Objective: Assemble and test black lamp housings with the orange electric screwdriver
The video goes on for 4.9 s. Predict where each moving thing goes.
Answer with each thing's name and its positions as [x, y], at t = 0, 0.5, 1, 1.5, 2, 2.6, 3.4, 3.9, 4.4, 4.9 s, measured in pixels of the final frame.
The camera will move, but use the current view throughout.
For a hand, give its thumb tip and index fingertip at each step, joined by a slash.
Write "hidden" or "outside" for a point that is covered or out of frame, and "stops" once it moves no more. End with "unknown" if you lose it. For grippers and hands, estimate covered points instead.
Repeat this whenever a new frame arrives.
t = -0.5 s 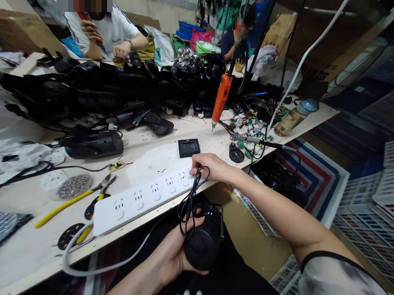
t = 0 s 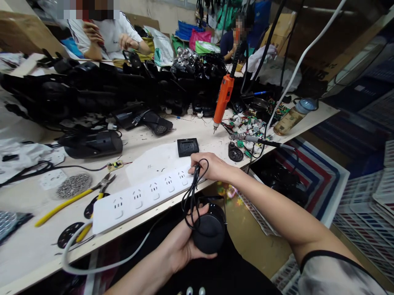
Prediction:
black lamp housing shell: [209, 230] [160, 207] [129, 172] [86, 170] [127, 180] [127, 175] [136, 175] [128, 174] [136, 175] [131, 180]
black housing cover with bracket: [215, 215] [166, 194] [131, 156] [78, 155] [133, 161] [128, 162] [133, 162] [201, 131] [210, 142] [210, 143]
black power cord with plug: [193, 195] [177, 195] [178, 175] [165, 184] [162, 187] stops
lamp motor and LED module: hidden hidden hidden hidden hidden hidden hidden [129, 170] [135, 174] [131, 178]
left hand: [208, 205]/[210, 213] [163, 207]/[150, 180] [133, 166]/[120, 156] [75, 164]/[91, 159] [113, 165]/[128, 163] [108, 160]/[135, 157] [113, 164]/[135, 160] [105, 165]/[136, 163] [119, 168]/[138, 166] [118, 182]/[131, 165]
right hand: [192, 170]/[196, 169] [192, 169]/[194, 171] [204, 172]/[194, 174] [202, 172]/[192, 171] [174, 157]/[166, 139] [136, 188]/[112, 134] [140, 184]/[112, 132] [200, 138]/[203, 111] [209, 146]/[211, 128] [206, 160]/[206, 160]

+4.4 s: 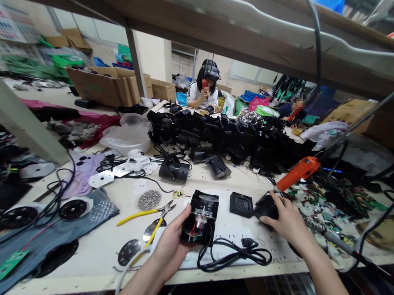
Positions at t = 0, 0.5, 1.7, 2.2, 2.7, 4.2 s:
lamp motor and LED module: [201, 218] [199, 222] [197, 227] hidden hidden [204, 218]
left hand: [193, 206]/[203, 209] [194, 226]/[198, 204] [188, 235]/[203, 206] unknown
right hand: [265, 212]/[271, 192] [266, 235]/[263, 233] [257, 254]/[250, 241] [251, 255]/[249, 241] [248, 253]/[249, 241] [247, 251]/[248, 241]

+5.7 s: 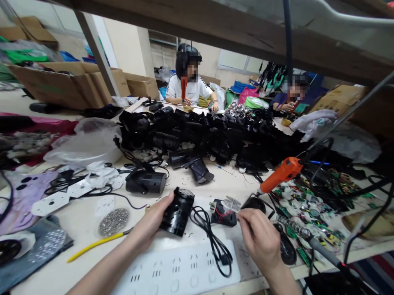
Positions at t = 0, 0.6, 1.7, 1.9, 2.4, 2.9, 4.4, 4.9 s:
orange electric screwdriver: [281, 175] [281, 175] [280, 176] [277, 180] [280, 194] [269, 190] [304, 207] [296, 206]
right hand: [244, 218]/[238, 219] [243, 224]/[233, 220] [259, 180]/[267, 169] [290, 187]/[265, 162] [328, 211]/[252, 182] [296, 193]/[245, 179] [344, 223]/[273, 186] [331, 221]/[263, 185]

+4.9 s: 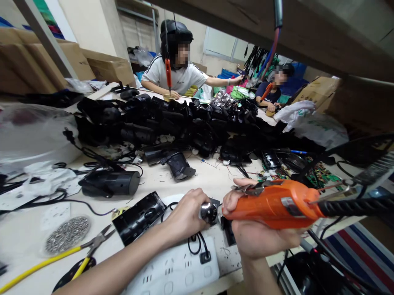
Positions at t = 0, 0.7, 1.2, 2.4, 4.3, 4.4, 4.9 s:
lamp motor and LED module: [207, 212] [207, 212] [206, 211] [206, 211] [204, 214] [204, 214] [226, 217]
black perforated pattern disc: [211, 213] [208, 212] [207, 211] [205, 209] [104, 287] [111, 289] [138, 267]
orange electric screwdriver: [273, 205] [259, 202] [256, 200] [295, 216] [282, 226] [290, 223] [295, 218]
left hand: [208, 224]/[210, 209] [207, 221]/[208, 214] [207, 221]/[206, 214] [210, 225]/[212, 206] [120, 291]/[130, 250] [146, 249]/[149, 226] [229, 223]/[226, 224]
right hand: [308, 223]/[239, 183] [288, 214]/[230, 185] [286, 213]/[231, 186] [342, 251]/[246, 183] [331, 254]/[254, 203] [334, 253]/[252, 200] [339, 243]/[262, 196]

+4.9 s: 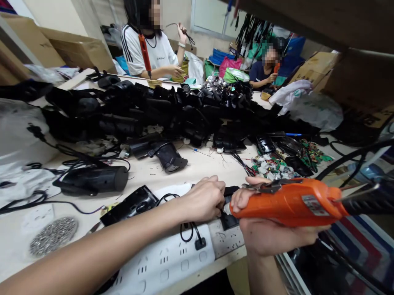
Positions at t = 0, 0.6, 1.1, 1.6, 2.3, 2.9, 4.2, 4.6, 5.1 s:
lamp motor and LED module: [219, 205] [213, 207] [210, 204] [200, 191] [199, 194] [200, 195] [197, 205] stops
orange electric screwdriver: [288, 203] [284, 206] [297, 216] [265, 200] [251, 193] [243, 190] [244, 193] [236, 190] [236, 188]
left hand: [223, 210]/[220, 212] [216, 216]/[214, 207] [216, 218]/[213, 198] [204, 197]/[199, 184] [201, 200]/[204, 190] [199, 197]/[202, 191] [199, 210]/[202, 201] stops
right hand: [334, 227]/[253, 183] [332, 226]/[252, 186] [356, 248]/[261, 192] [295, 213]/[241, 184] [279, 205]/[232, 180] [270, 199]/[226, 178] [274, 203]/[222, 179] [264, 200]/[216, 180] [261, 194]/[214, 179]

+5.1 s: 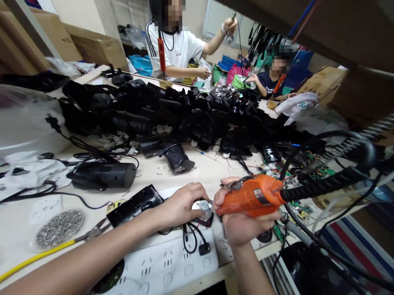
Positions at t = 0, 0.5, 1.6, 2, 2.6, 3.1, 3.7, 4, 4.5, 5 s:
orange electric screwdriver: [251, 197] [250, 195] [248, 193] [250, 195] [249, 195] [249, 195] [248, 194] [251, 191] [258, 200] [229, 188]
left hand: [203, 212]/[208, 206] [192, 211]/[208, 202] [206, 216]/[212, 208] [206, 217]/[215, 208] [204, 215]/[210, 204] [205, 215]/[207, 204] [203, 213]/[207, 204] [205, 214]/[207, 204] stops
right hand: [277, 206]/[227, 186] [282, 212]/[228, 183] [277, 205]/[227, 181] [274, 201]/[229, 185] [281, 206]/[227, 183] [279, 206]/[224, 183] [278, 201]/[230, 186] [284, 202]/[227, 185] [314, 227]/[224, 184] [254, 190]/[204, 177]

